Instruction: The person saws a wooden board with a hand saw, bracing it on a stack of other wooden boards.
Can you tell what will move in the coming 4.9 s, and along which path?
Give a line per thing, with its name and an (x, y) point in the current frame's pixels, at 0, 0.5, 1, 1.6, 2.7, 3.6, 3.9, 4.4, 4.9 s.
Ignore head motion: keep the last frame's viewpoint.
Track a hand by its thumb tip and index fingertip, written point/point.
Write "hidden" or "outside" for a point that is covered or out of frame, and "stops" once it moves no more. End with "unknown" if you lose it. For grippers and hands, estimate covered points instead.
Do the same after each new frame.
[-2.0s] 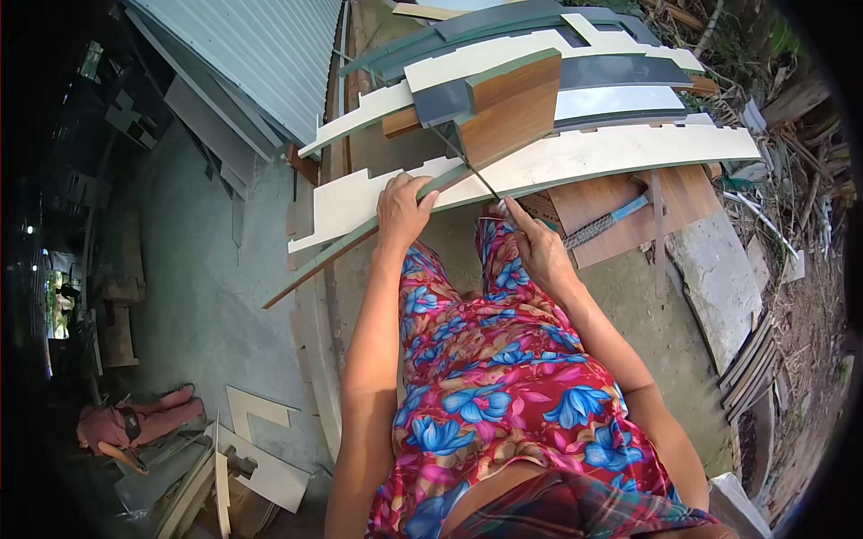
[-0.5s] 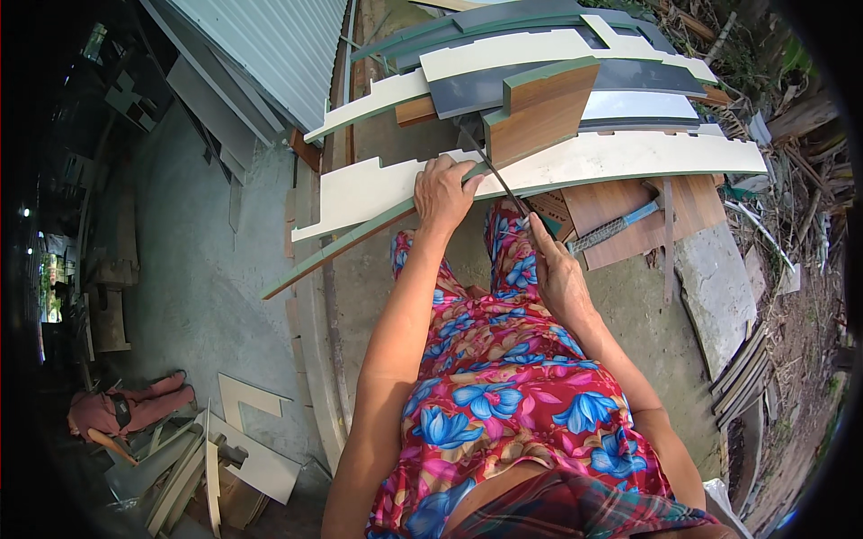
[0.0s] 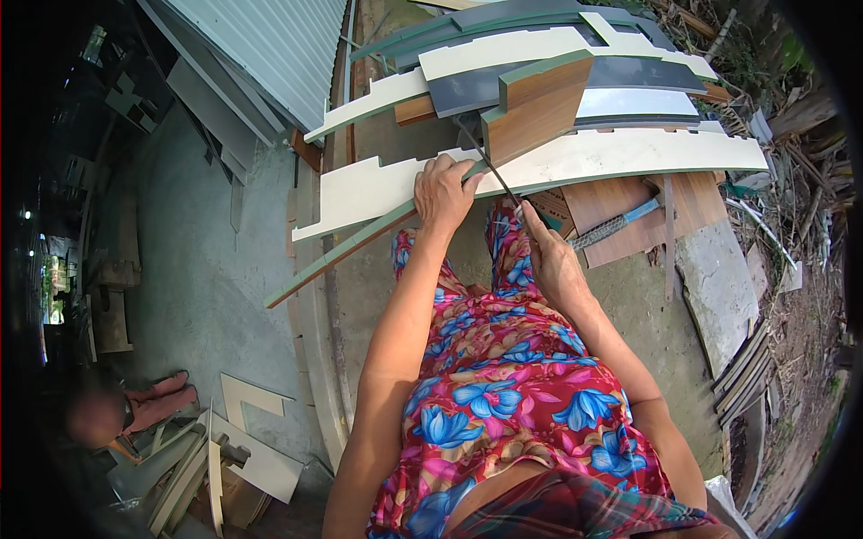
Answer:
L-shaped brown wooden board with green edges: (526, 119) (525, 117) (525, 116) (524, 114) (624, 124) (615, 113) stops
thin-bladed hand saw: (498, 177) (487, 162) (486, 162) (486, 160) (587, 145) (579, 137) (578, 138) (580, 146) (582, 148)
left hand: (479, 179)/(470, 163) (476, 178)/(468, 164) (478, 178)/(470, 163) (478, 176)/(469, 162) (571, 159)/(566, 144) (565, 148)/(559, 133) stops
right hand: (535, 248)/(528, 203) (519, 227)/(512, 181) (522, 226)/(511, 180) (518, 222)/(508, 175) (601, 209)/(603, 174) (596, 201)/(597, 165) (592, 205)/(594, 169) (585, 215)/(597, 178) (593, 219)/(598, 183)

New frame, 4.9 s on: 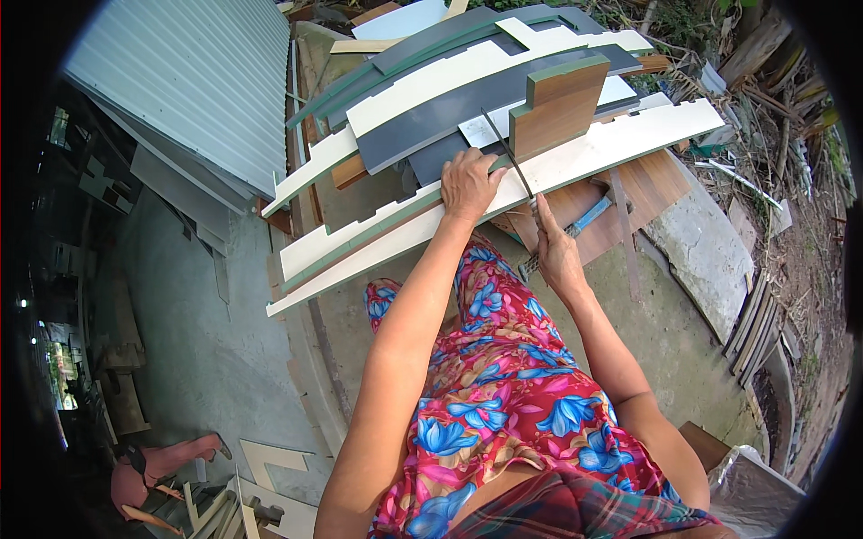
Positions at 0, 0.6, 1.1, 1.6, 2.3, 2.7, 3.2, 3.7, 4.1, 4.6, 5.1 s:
L-shaped brown wooden board with green edges: (547, 119) (544, 118) (544, 118) (544, 118) (544, 118) (544, 118) (543, 115) (533, 115) (533, 88) (524, 86) (529, 91)
thin-bladed hand saw: (518, 166) (513, 169) (514, 170) (514, 169) (516, 166) (513, 168) (515, 167) (519, 172) (516, 144) (503, 136) (497, 139)
short glossy white board: (492, 125) (492, 125) (492, 125) (500, 123) (489, 136) (482, 134) (534, 126) stops
left hand: (503, 172)/(493, 159) (479, 154)/(452, 128) (477, 158)/(461, 127) (473, 156)/(464, 129) (437, 173)/(429, 148) (465, 163)/(468, 139) (477, 182)/(467, 171) (484, 187)/(470, 175) (479, 163)/(463, 151) (467, 152)/(454, 140) (473, 148)/(465, 134)
right hand: (544, 233)/(541, 196) (536, 237)/(537, 197) (534, 235)/(537, 197) (536, 236)/(536, 198) (539, 233)/(540, 195) (536, 233)/(537, 195) (538, 235)/(538, 196) (542, 234)/(542, 194) (543, 214)/(543, 173) (528, 194)/(527, 159) (519, 204)/(521, 166)

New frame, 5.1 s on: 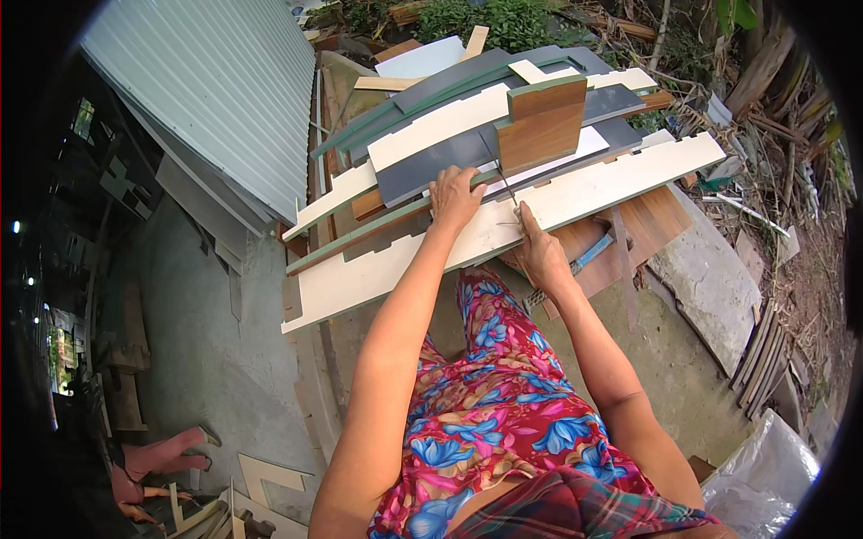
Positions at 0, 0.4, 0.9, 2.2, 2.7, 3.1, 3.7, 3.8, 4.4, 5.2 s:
thin-bladed hand saw: (504, 179) (508, 186) (505, 179) (512, 195) (509, 197) (494, 170) (502, 186) (513, 205) (511, 200) (490, 164)
right hand: (524, 240)/(526, 205) (525, 253)/(526, 208) (534, 240)/(526, 202) (531, 253)/(531, 212) (534, 259)/(530, 216) (524, 227)/(516, 189) (529, 239)/(521, 202) (540, 256)/(531, 220) (544, 258)/(532, 223) (518, 224)/(507, 185)

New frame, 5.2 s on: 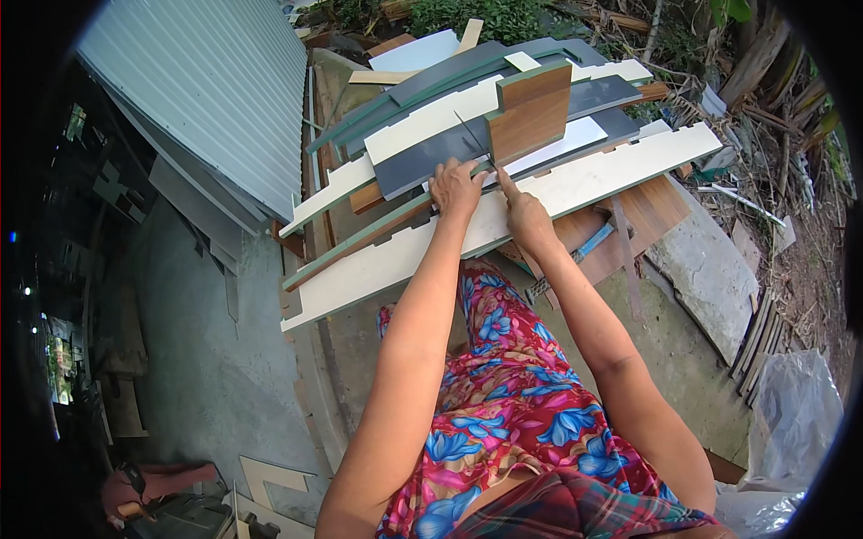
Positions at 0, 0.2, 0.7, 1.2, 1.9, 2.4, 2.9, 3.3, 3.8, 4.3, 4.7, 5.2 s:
thin-bladed hand saw: (485, 155) (502, 192) (498, 183) (497, 180) (498, 169) (486, 158) (488, 162) (485, 160) (495, 177) (501, 192) (478, 159) (498, 184)
right hand: (515, 214)/(503, 176) (525, 240)/(515, 202) (524, 231)/(517, 198) (522, 229)/(517, 194) (521, 220)/(515, 183) (515, 208)/(506, 169) (516, 214)/(510, 179) (516, 213)/(506, 177) (525, 235)/(514, 193) (531, 251)/(521, 208) (515, 214)/(501, 173) (531, 242)/(522, 201)

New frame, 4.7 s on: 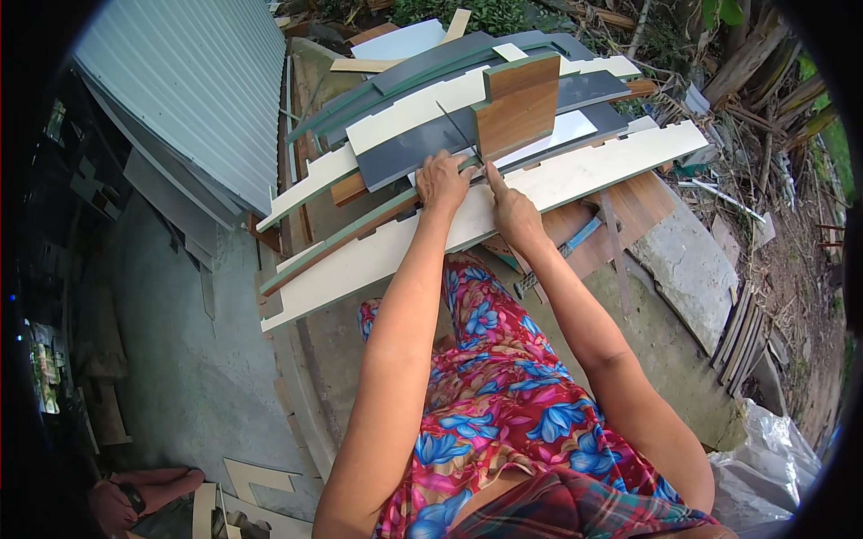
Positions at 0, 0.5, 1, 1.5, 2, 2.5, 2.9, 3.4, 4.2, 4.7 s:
thin-bladed hand saw: (472, 150) (492, 176) (477, 153) (482, 163) (490, 181) (463, 144) (489, 186) (463, 144) (465, 146) (495, 199)
right hand: (507, 207)/(495, 165) (524, 235)/(516, 194) (509, 210)/(498, 172) (516, 219)/(503, 180) (524, 244)/(514, 206) (498, 191)/(484, 160) (524, 248)/(511, 208) (498, 195)/(484, 162) (496, 196)/(482, 166) (530, 263)/(517, 222)

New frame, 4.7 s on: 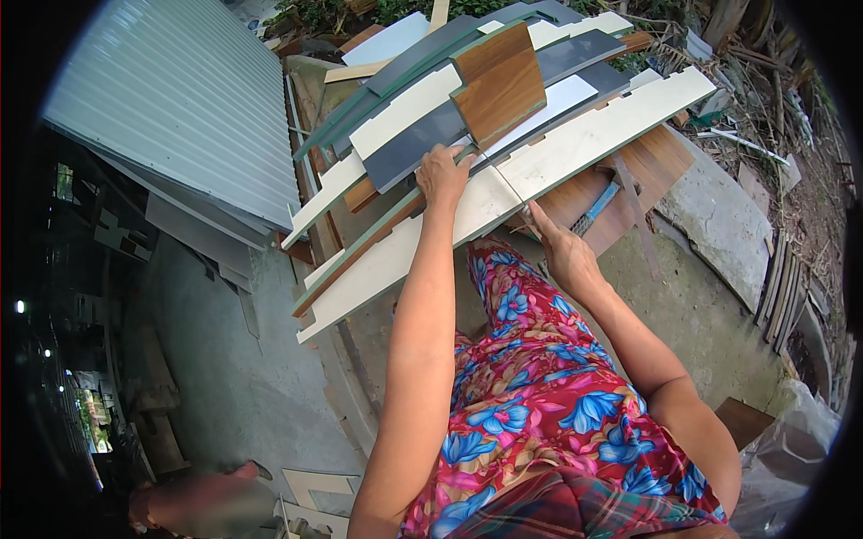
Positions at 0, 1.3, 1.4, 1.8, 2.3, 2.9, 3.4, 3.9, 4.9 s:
thin-bladed hand saw: (506, 182) (468, 135) (466, 141) (502, 173) (491, 166) (460, 136) (497, 171) (496, 172) (505, 177)
right hand: (552, 242)/(532, 202) (510, 185)/(490, 152) (516, 193)/(495, 158) (548, 229)/(527, 189) (532, 220)/(512, 180) (503, 178)/(485, 144) (538, 220)/(522, 185) (532, 220)/(520, 185) (546, 223)/(533, 189)

